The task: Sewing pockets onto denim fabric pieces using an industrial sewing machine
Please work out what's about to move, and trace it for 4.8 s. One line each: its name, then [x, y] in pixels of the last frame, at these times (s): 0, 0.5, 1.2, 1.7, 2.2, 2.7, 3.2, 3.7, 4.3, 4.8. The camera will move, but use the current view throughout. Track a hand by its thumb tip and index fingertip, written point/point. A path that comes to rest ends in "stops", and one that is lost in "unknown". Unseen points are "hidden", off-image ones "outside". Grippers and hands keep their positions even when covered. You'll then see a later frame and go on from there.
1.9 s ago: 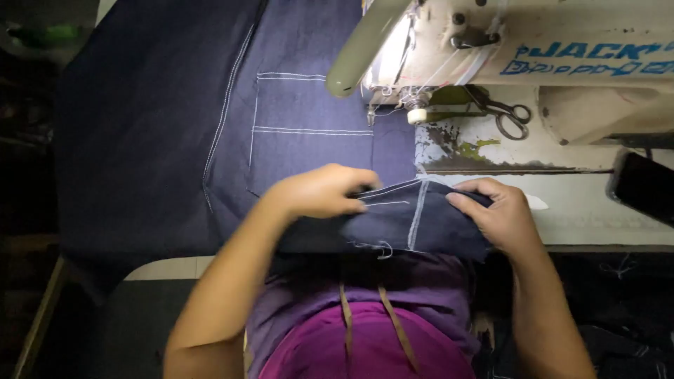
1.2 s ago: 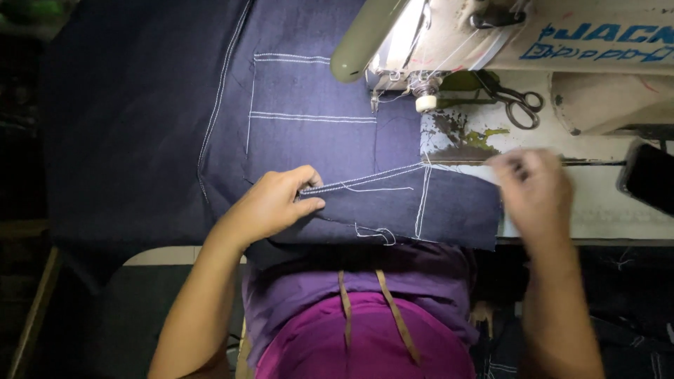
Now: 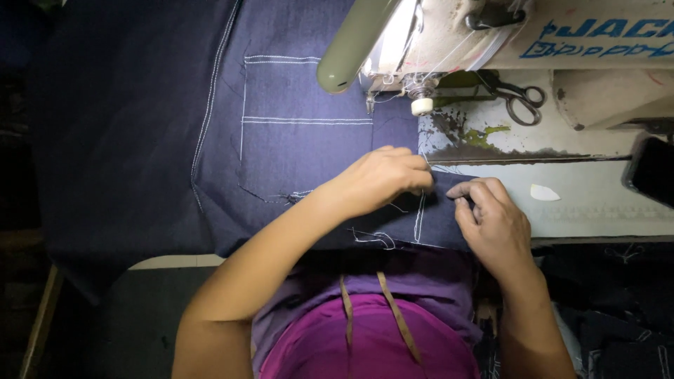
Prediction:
metal scissors: [508, 91] [508, 91] [491, 86] [459, 120] [465, 179] [473, 206] [457, 172] [466, 181] [548, 149] [548, 149]
small tapered denim piece with white stitching: [421, 211] [425, 208] [430, 209] [426, 208] [426, 211] [427, 207] [434, 205] [417, 205] [416, 209] [363, 246]
left hand: [424, 188]/[418, 190] [418, 180]/[415, 183] [406, 193]/[408, 193] [400, 184]/[406, 193] [404, 188]/[410, 191] [403, 194]/[414, 197] [421, 217]/[422, 222] [399, 325]/[369, 309] [317, 220]/[312, 200] [280, 178]/[303, 165]
right hand: [461, 203]/[455, 196] [465, 202]/[455, 196] [482, 97]/[504, 82] [473, 141]/[464, 114] [435, 198]/[461, 184] [440, 217]/[472, 215] [450, 179]/[456, 189] [449, 182]/[454, 190] [439, 169]/[435, 148] [376, 273]/[369, 263]

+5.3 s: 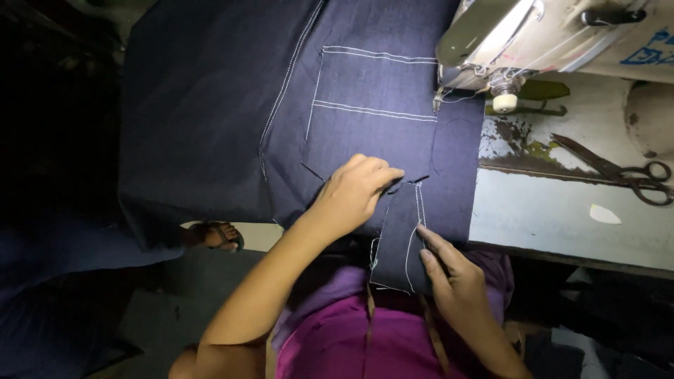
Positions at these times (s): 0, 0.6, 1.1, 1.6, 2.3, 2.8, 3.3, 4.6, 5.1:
small tapered denim piece with white stitching: [400, 242] [402, 248] [402, 234] [404, 238] [402, 251] [399, 273] [407, 265] [414, 281] [421, 278]
left hand: [378, 184]/[400, 174] [398, 182]/[401, 188] [408, 178]/[404, 187] [396, 187]/[411, 174] [412, 197]/[414, 181] [407, 204]/[416, 185] [384, 341]/[426, 319] [449, 250]/[459, 242] [448, 230]/[452, 229]
right hand: [425, 255]/[421, 228] [426, 257]/[424, 228] [423, 220]/[423, 194] [421, 269]/[426, 260] [411, 301]/[411, 270] [420, 366]/[415, 338] [419, 368]/[409, 342] [424, 367]/[411, 337] [419, 364]/[407, 339]

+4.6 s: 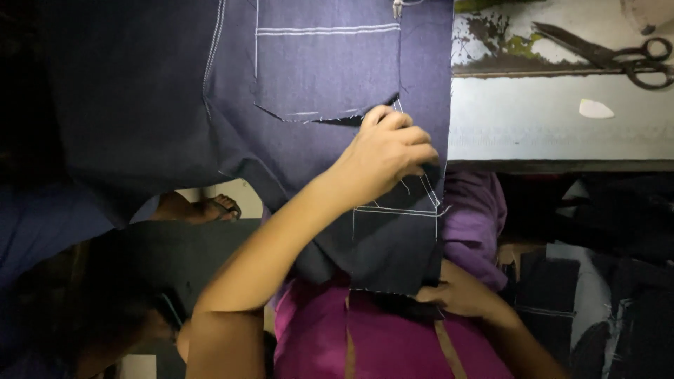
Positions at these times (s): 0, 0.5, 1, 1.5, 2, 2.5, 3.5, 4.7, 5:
small tapered denim piece with white stitching: [396, 216] [401, 210] [393, 203] [384, 203] [389, 211] [387, 210] [399, 210] [395, 184] [392, 145]
large dark denim panel: [211, 63] [210, 64] [200, 66] [198, 65] [201, 63] [203, 59] [205, 62] [196, 58] [196, 52]
left hand: [422, 172]/[430, 160] [418, 150]/[420, 145] [367, 166]/[357, 138] [347, 153]/[367, 120] [412, 167]/[428, 161] [418, 156]/[418, 167] [415, 195]/[417, 139] [400, 183]/[408, 130] [393, 114]/[392, 63]
right hand: [410, 297]/[397, 271] [404, 294]/[391, 272] [406, 294]/[396, 275] [401, 293]/[388, 273] [403, 292]/[389, 265] [407, 291]/[395, 258] [402, 292]/[396, 244] [438, 217]/[434, 208] [444, 188]/[432, 179]

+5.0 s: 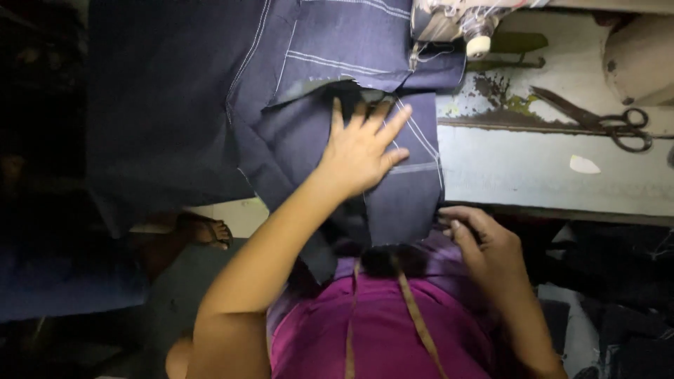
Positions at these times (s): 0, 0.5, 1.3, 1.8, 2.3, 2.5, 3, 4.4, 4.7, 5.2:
small tapered denim piece with white stitching: [404, 181] [401, 168] [394, 220] [388, 203] [383, 197] [384, 198] [391, 218] [392, 220] [394, 215] [400, 219]
left hand: [407, 153]/[409, 108] [406, 140]/[406, 95] [390, 199]/[399, 185] [379, 133]/[384, 121] [382, 133]/[383, 126] [380, 138]/[381, 130] [401, 167]/[383, 135] [413, 150]/[407, 152] [419, 149]/[409, 147] [399, 213]/[413, 169]
right hand: [451, 225]/[440, 215] [433, 143]/[432, 122] [411, 159]/[403, 146] [401, 143]/[394, 136] [410, 143]/[406, 129] [432, 229]/[441, 247] [405, 270]/[393, 261] [399, 284]/[387, 270] [400, 281]/[388, 269] [398, 272]/[395, 271]

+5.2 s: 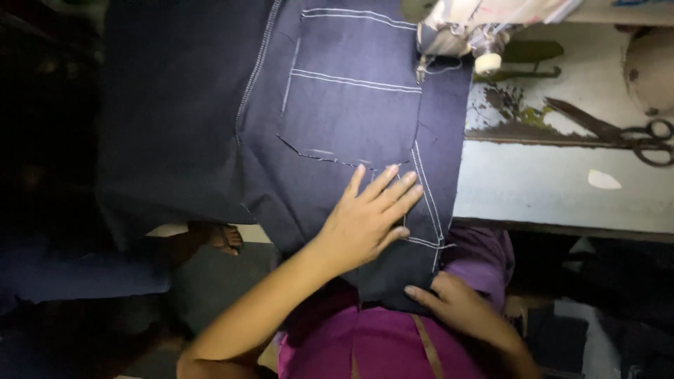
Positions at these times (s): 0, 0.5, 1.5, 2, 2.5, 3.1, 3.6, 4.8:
small tapered denim piece with white stitching: [409, 237] [395, 226] [390, 206] [393, 212] [389, 213] [403, 229] [402, 244] [413, 217]
large dark denim panel: [240, 101] [243, 106] [243, 106] [243, 106] [243, 106] [243, 106] [241, 112] [239, 117]
left hand: [407, 232]/[422, 189] [400, 179]/[402, 146] [382, 133]/[380, 129] [397, 167]/[398, 139] [375, 133]/[380, 135] [385, 132]/[401, 124] [415, 221]/[418, 213] [403, 254]/[416, 205]
right hand: [406, 291]/[404, 288] [414, 176]/[415, 151] [411, 168]/[416, 146] [413, 170]/[416, 146] [447, 257]/[438, 253] [407, 275]/[412, 287] [423, 271]/[427, 238] [426, 288]/[423, 263]

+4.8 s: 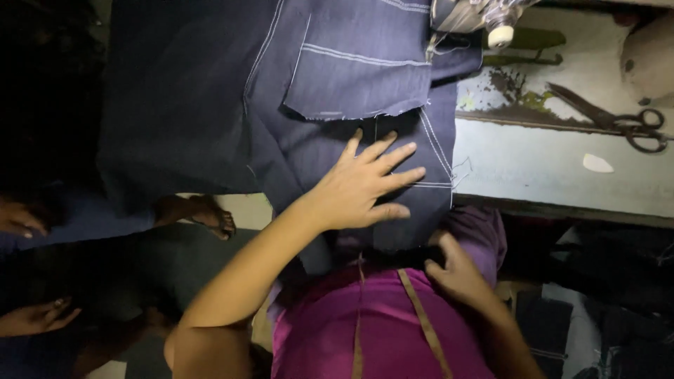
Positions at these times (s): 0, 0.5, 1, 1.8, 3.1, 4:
small tapered denim piece with white stitching: [416, 189] [413, 189] [409, 203] [402, 179] [403, 172] [403, 172]
large dark denim panel: [247, 84] [247, 81] [250, 75] [250, 60] stops
denim patch pocket with double stitching: [365, 58] [365, 58] [365, 58] [362, 48] [363, 38] [365, 47]
left hand: [407, 218]/[422, 172] [401, 212]/[403, 191] [403, 220]/[419, 170] [395, 92]/[396, 84] [406, 109]/[414, 101] [401, 101]/[406, 86]
right hand: [424, 263]/[421, 238] [440, 220]/[437, 236] [421, 244]/[417, 235] [444, 96]/[437, 90] [465, 120]/[436, 112] [418, 75]/[442, 52]

